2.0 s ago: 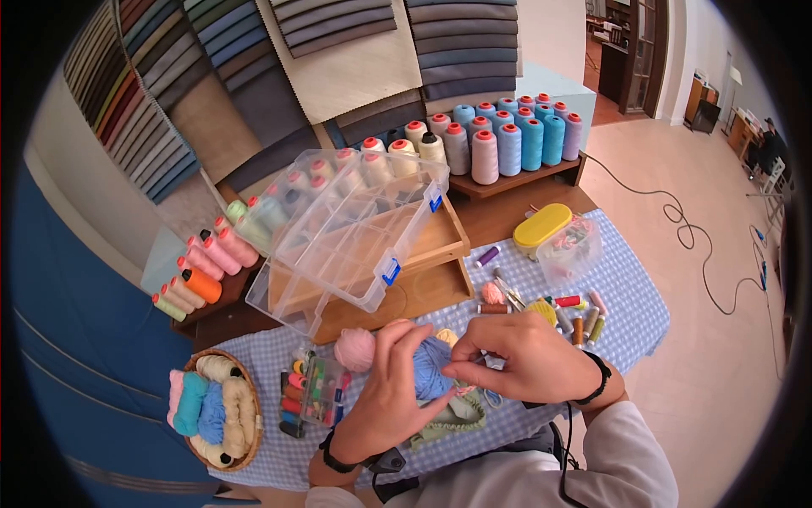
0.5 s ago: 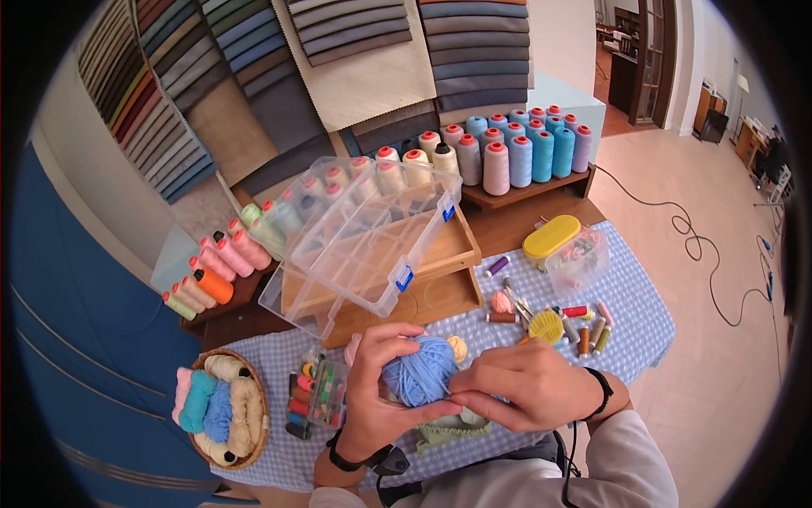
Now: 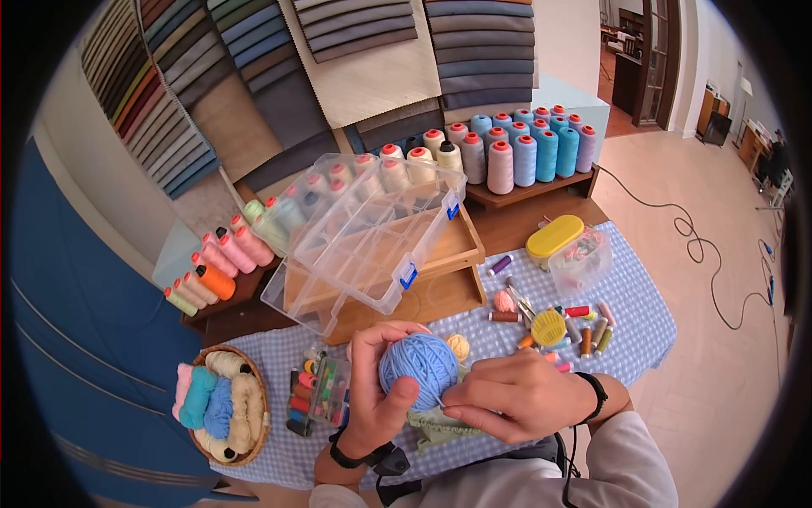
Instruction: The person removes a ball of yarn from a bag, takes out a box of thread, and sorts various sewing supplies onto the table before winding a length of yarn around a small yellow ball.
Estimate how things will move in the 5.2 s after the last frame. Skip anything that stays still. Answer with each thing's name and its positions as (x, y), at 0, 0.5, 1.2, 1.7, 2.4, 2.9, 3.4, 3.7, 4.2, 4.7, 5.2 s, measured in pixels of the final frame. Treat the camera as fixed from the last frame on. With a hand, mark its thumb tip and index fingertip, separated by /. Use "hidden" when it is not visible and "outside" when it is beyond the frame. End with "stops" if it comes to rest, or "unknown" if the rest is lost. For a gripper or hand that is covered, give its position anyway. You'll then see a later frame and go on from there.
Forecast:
blue yarn ball: (419, 371) (410, 365) (403, 357) (416, 386) (493, 357) (444, 408) hidden hidden hidden (353, 416) (359, 400)
green cloth bag with braided handle: (444, 427) (444, 427) (444, 427) (444, 427) (444, 427) (418, 430) (431, 411) (419, 411) (372, 412) (388, 414) (375, 401)
left hand: (414, 384)/(400, 334) (359, 347)/(408, 325) (381, 358)/(420, 330) (387, 382)/(432, 348) (426, 379)/(395, 351) (426, 387)/(420, 373) (468, 463)/(473, 447) (453, 469)/(463, 460) (416, 422)/(399, 407) (341, 392)/(329, 382) (315, 372)/(308, 365)
right hand: (459, 416)/(452, 401) (452, 417)/(443, 400) (448, 405)/(447, 394) (455, 415)/(460, 380) (484, 401)/(484, 312) (439, 437)/(436, 377) (452, 444)/(439, 422) (393, 418)/(375, 399) (444, 434)/(424, 420) (437, 420)/(425, 409) (446, 373)/(440, 340)

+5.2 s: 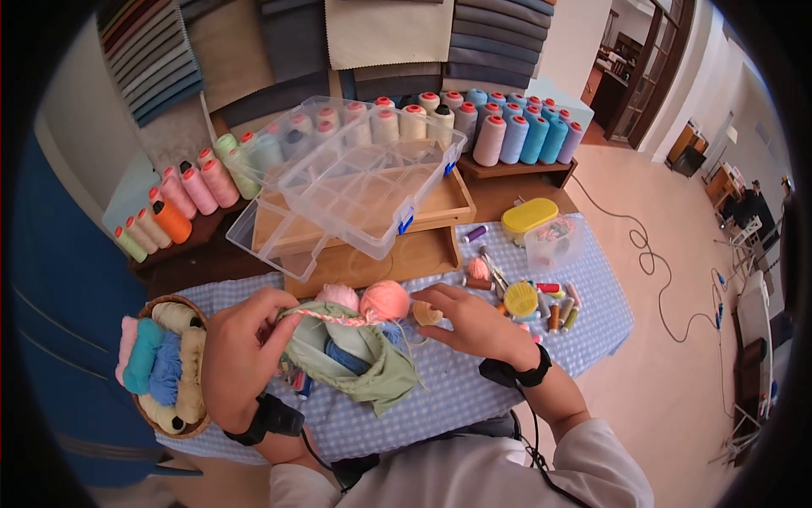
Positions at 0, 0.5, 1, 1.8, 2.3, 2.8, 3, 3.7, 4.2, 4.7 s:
green cloth bag with braided handle: (351, 359) (326, 356) (318, 367) (305, 366) stops
small yellow yarn ball: (428, 311) (428, 311) (428, 311) (426, 307) (409, 318) (405, 323) (398, 324) (392, 315) (409, 342) (403, 343)
left hand: (295, 319)/(287, 311) (264, 311)/(259, 302) (274, 301)/(265, 289) (445, 302)/(433, 283) (417, 316)/(429, 294) (407, 309)/(428, 299) (406, 307)/(421, 308) (402, 300)/(411, 299) (426, 335)/(431, 337) (425, 333)/(426, 342)
right hand: (426, 334)/(420, 297) (440, 338)/(437, 329) (454, 282)/(460, 286) (435, 324)/(450, 285) (480, 256)/(481, 280) (439, 318)/(424, 298) (443, 311)/(428, 297) (498, 243)/(490, 234) (434, 343)/(417, 331) (456, 277)/(451, 301)

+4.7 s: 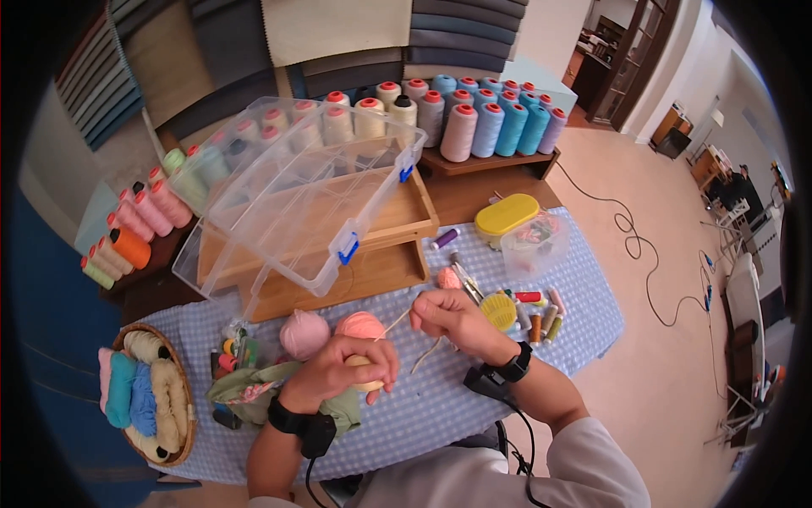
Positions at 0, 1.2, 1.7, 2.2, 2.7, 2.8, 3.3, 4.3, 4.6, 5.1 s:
small yellow yarn ball: (365, 372) (360, 365) (362, 360) (351, 350) (348, 341) (345, 340) (370, 338) (343, 337) (361, 347) (388, 361)
left hand: (383, 373)/(386, 380) (376, 359)/(382, 365) (371, 345)/(386, 355) (364, 340)/(377, 339) (352, 326)/(367, 324) (354, 327)/(367, 327) (377, 357)/(388, 320) (329, 313)/(368, 322) (368, 357)/(385, 333) (401, 374)/(408, 347)
right hand: (418, 301)/(415, 327) (594, 230)/(581, 220) (395, 375)/(387, 353) (510, 244)/(498, 257) (615, 239)/(603, 233) (611, 240)/(607, 230) (392, 364)/(385, 319) (402, 352)/(391, 305) (388, 367)/(390, 287) (383, 384)/(367, 320)

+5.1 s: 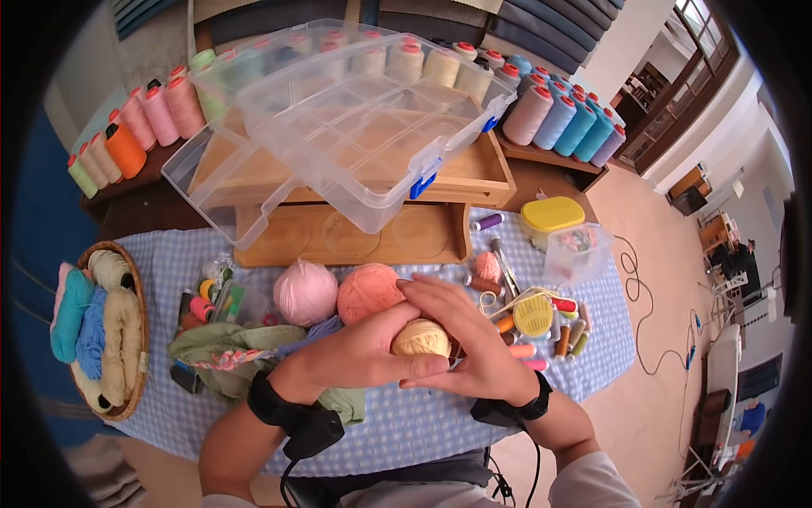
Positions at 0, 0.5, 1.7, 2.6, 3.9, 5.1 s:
small yellow yarn ball: (421, 345) (402, 317) (363, 287) (387, 306) stops
left hand: (444, 366)/(448, 332) (428, 329)/(426, 302) (382, 277)/(387, 266) (416, 308)/(416, 290) (391, 287)/(394, 286) (399, 292)/(405, 285)
right hand: (408, 376)/(411, 286) (437, 333)/(439, 290) (663, 246)/(651, 240) (435, 351)/(429, 340) (677, 255)/(679, 243) (532, 253)/(514, 275)

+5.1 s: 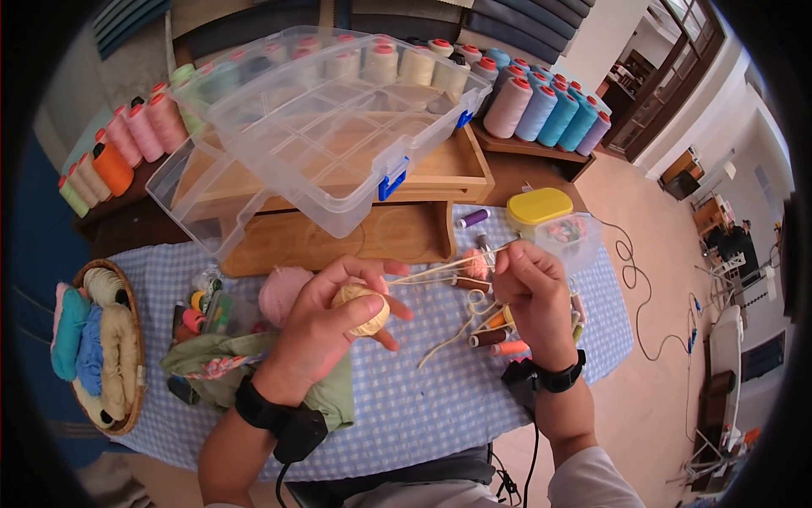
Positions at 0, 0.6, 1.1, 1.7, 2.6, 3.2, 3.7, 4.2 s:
small yellow yarn ball: (360, 309) (352, 309) (364, 292) (397, 319) (363, 291) (374, 317) (387, 341) (400, 341)
left hand: (377, 294)/(384, 286) (364, 282)/(377, 287) (364, 289)/(384, 265) (413, 336)/(416, 295) (349, 257)/(384, 283) (369, 270)/(392, 297) (395, 300)/(405, 339) (425, 356)/(421, 338)
right hand: (515, 247)/(498, 270) (618, 225)/(603, 228) (643, 233)/(641, 212) (414, 357)/(407, 292) (466, 334)/(453, 346) (484, 286)/(472, 302) (479, 298)/(466, 310) (461, 296)/(448, 303)

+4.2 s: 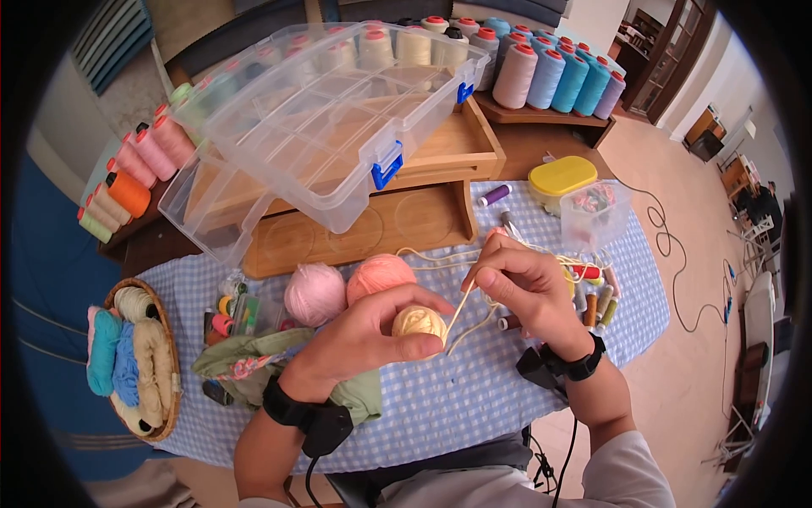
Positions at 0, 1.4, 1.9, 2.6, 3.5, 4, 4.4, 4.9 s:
small yellow yarn ball: (419, 330) (440, 337) (439, 327) (433, 327) (443, 331) (444, 332) (433, 314) (420, 305)
left hand: (444, 345)/(442, 325) (438, 365)/(452, 299) (437, 360)/(449, 297) (437, 357)/(444, 297) (436, 365)/(446, 276) (437, 371)/(455, 293) (430, 341)/(439, 278) (404, 314)/(424, 283)
right hand: (479, 279)/(467, 287) (458, 308)/(452, 305) (458, 308)/(454, 305) (454, 319)/(449, 310) (457, 303)/(453, 300) (458, 298)/(456, 293) (451, 305)/(448, 299) (443, 338)/(436, 327)

